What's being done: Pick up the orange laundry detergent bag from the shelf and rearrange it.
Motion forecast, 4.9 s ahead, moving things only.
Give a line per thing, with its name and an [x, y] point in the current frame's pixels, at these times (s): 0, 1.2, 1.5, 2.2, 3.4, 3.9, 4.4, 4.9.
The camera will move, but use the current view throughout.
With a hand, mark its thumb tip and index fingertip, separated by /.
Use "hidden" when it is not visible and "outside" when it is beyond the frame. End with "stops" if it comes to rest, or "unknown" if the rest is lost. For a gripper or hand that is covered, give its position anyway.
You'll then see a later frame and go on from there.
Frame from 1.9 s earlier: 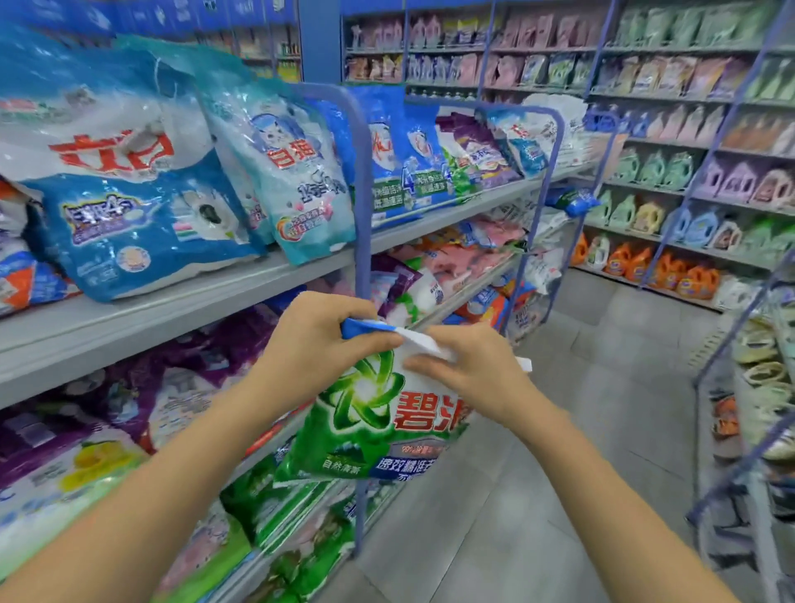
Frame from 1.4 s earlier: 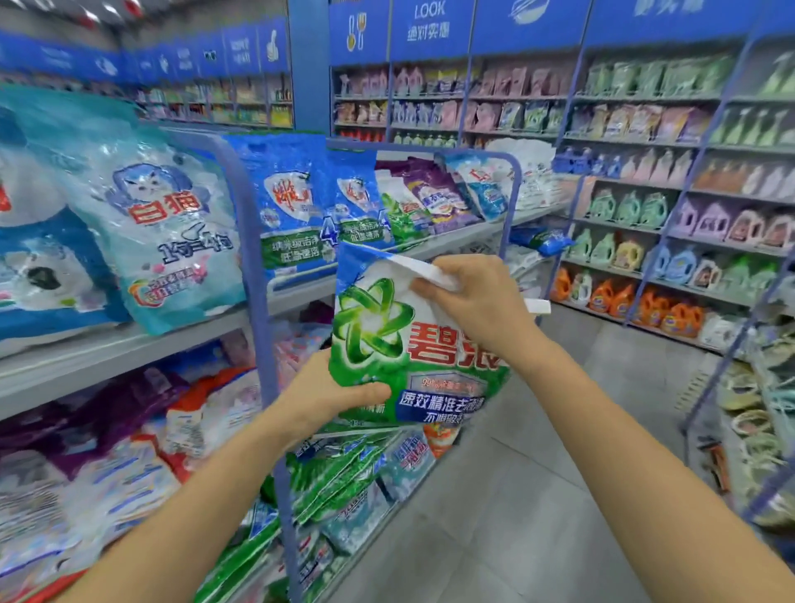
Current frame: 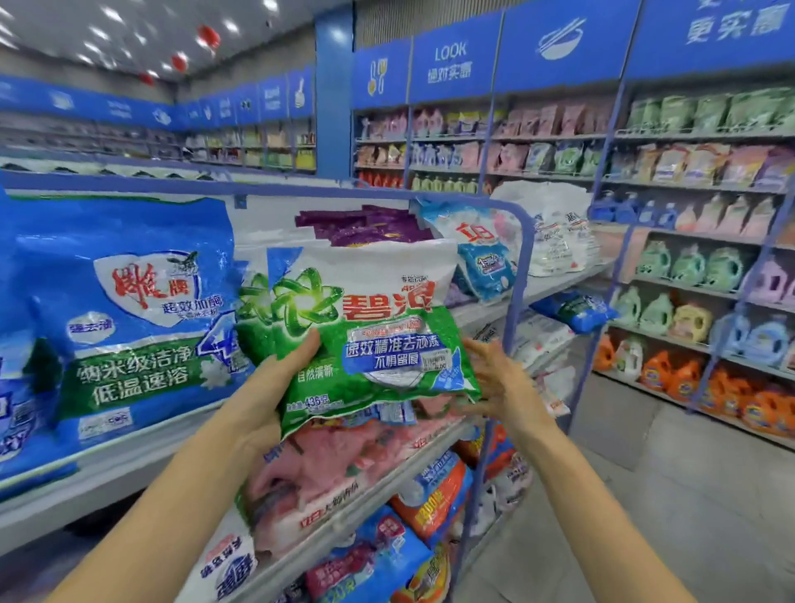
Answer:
green and white Ariel detergent bag: [358, 333] [328, 296] [311, 284] [296, 301] [281, 307] stops
large orange Tide detergent bag: [379, 414] [379, 414] [379, 414] [379, 414] [379, 414] [379, 414] [379, 414] [368, 398]
left hand: [324, 338]/[343, 344] [301, 289]/[291, 296] [290, 261]/[278, 275] [248, 284]/[249, 296] [288, 285]/[259, 255] [311, 468]/[286, 465] [312, 467]/[263, 459] [342, 451]/[291, 427]
right hand: [481, 341]/[446, 344] [407, 235]/[390, 267] [377, 235]/[359, 255] [353, 299]/[344, 287] [419, 277]/[416, 272] [399, 420]/[394, 395] [370, 412]/[366, 393] [407, 386]/[402, 385]

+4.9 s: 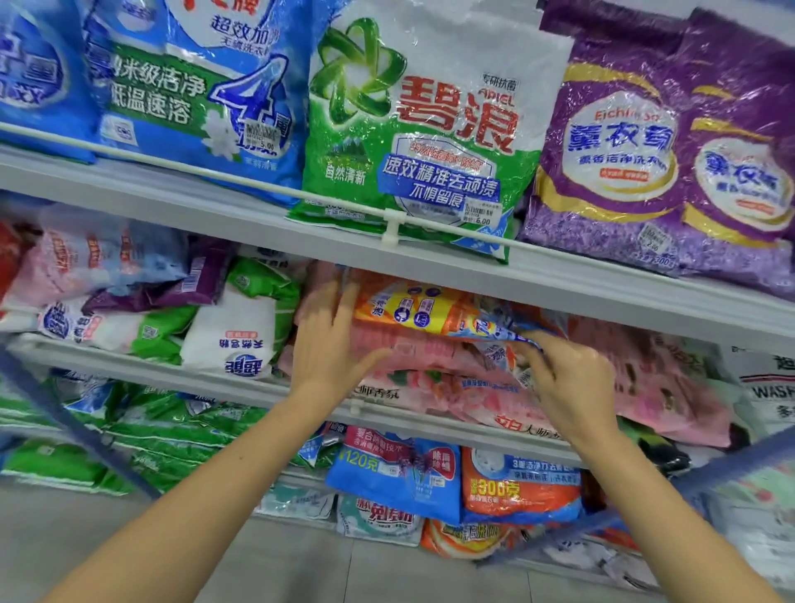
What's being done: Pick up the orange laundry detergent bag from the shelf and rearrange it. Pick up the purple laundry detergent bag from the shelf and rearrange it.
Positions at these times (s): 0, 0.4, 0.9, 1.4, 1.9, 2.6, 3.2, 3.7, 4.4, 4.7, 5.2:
large orange Tide detergent bag: [445, 313] [502, 341] [502, 520] [480, 317] [142, 105] outside outside outside outside outside outside
left hand: [388, 349]/[351, 283] [402, 317]/[408, 328] [537, 317]/[543, 329] [528, 118]/outside outside/[46, 247] unknown
right hand: [521, 343]/[517, 337] [595, 383]/[580, 379] [594, 471]/[566, 353] [545, 241]/[551, 258] unknown

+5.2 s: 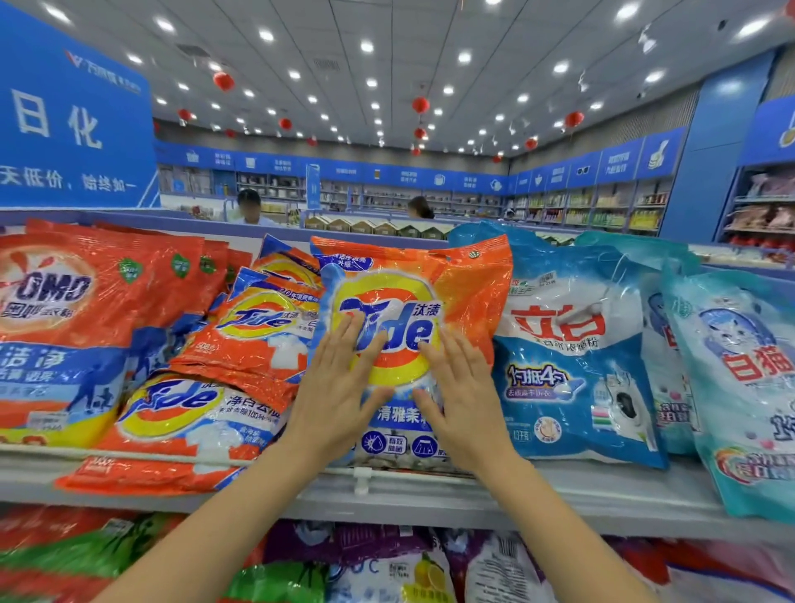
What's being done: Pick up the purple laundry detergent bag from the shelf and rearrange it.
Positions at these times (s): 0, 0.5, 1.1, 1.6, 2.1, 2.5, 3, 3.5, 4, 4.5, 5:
large orange Tide detergent bag: [404, 354] [405, 348] [428, 413] [428, 413] [428, 413] [428, 413] [428, 413] [428, 413] [428, 413] hidden hidden
purple Eichimoo detergent bag: [478, 542] [478, 542] [478, 542] [478, 542] [478, 542] [496, 548] outside outside outside outside hidden
left hand: [395, 378]/[382, 324] [388, 379]/[372, 320] [339, 584]/[329, 548] [392, 577]/[364, 533] [392, 575]/[362, 530] [396, 579]/[364, 532] outside [648, 572]/[659, 578] outside outside unknown
right hand: [412, 382]/[422, 334] [423, 381]/[445, 328] [616, 588]/[602, 571] [558, 572]/[555, 541] [477, 545]/[456, 513] [498, 554]/[502, 549] outside outside/[786, 587] outside outside unknown

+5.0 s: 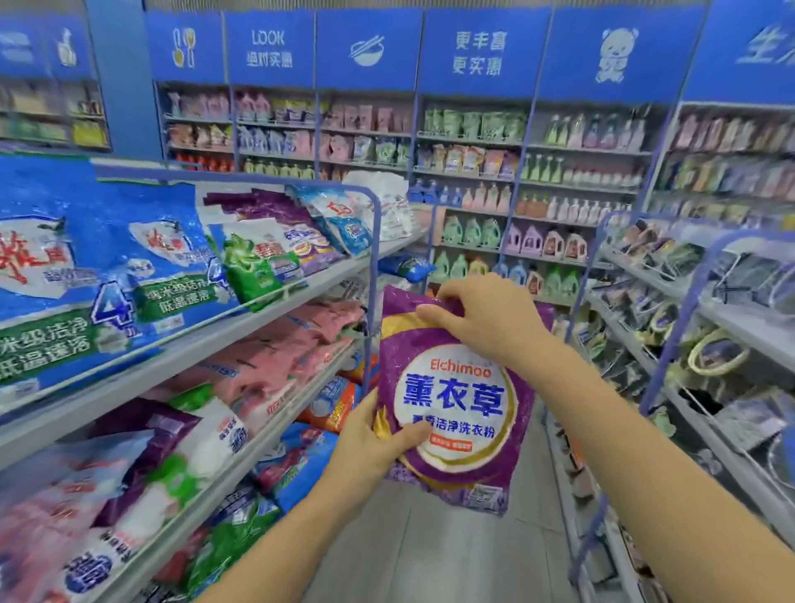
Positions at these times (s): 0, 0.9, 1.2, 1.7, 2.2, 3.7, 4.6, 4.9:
purple Eichimoo detergent bag: [457, 398] [480, 271] [448, 253] [387, 229] [328, 218] [303, 236] stops
left hand: [436, 432]/[418, 393] [460, 318]/[458, 305] [437, 291]/[434, 290] [381, 268]/[378, 269] [316, 230]/[314, 224] [331, 258]/[307, 244] outside outside
right hand: [414, 299]/[442, 307] [465, 226]/[479, 225] [433, 217]/[446, 216] [371, 199]/[378, 198] [313, 182]/[307, 169] [342, 253]/[334, 239] [246, 463]/[271, 481] [67, 594]/outside

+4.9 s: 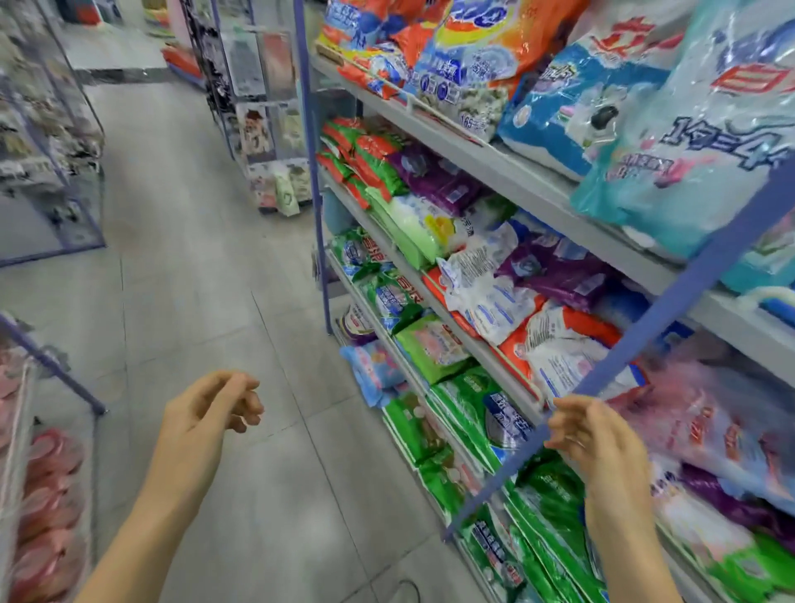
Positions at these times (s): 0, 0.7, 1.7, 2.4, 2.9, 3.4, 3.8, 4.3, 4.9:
purple Eichimoo detergent bag: [437, 178] [437, 178] [426, 175] [455, 224] [584, 420] hidden hidden hidden hidden
left hand: [243, 373]/[259, 388] [277, 204]/[288, 211] [325, 174]/[328, 184] [442, 219]/[453, 222] [552, 377]/[578, 383] outside unknown
right hand: [584, 399]/[548, 407] [419, 198]/[421, 201] [423, 173]/[425, 170] [506, 198]/[500, 193] outside/[755, 427] unknown

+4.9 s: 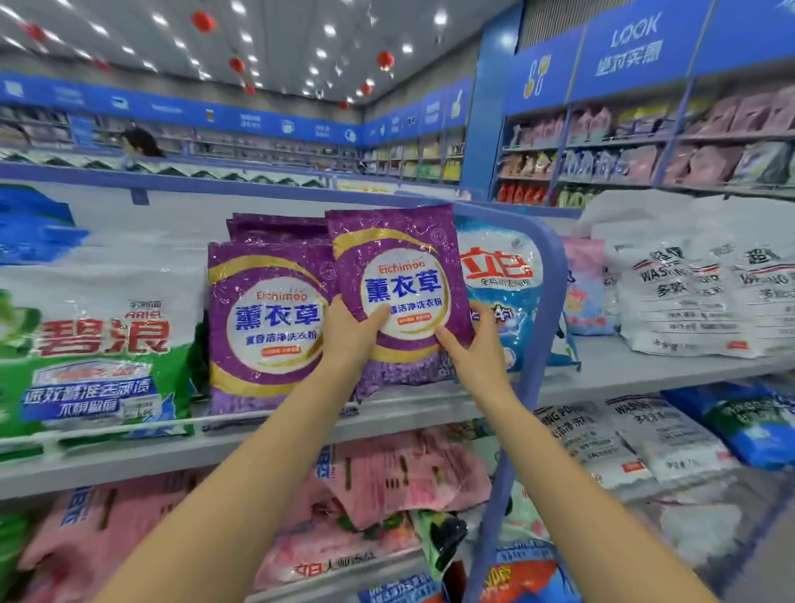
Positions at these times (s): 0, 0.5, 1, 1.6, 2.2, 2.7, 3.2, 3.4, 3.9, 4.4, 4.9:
purple Eichimoo detergent bag: [401, 296] [401, 313] [394, 317] [395, 325] hidden hidden hidden hidden hidden hidden hidden
left hand: [387, 302]/[369, 290] [387, 302]/[363, 252] [390, 359]/[376, 313] [277, 433]/[259, 406] unknown
right hand: [433, 324]/[456, 302] [407, 360]/[431, 313] [397, 369]/[409, 322] [390, 386]/[382, 371] outside outside outside outside outside outside outside

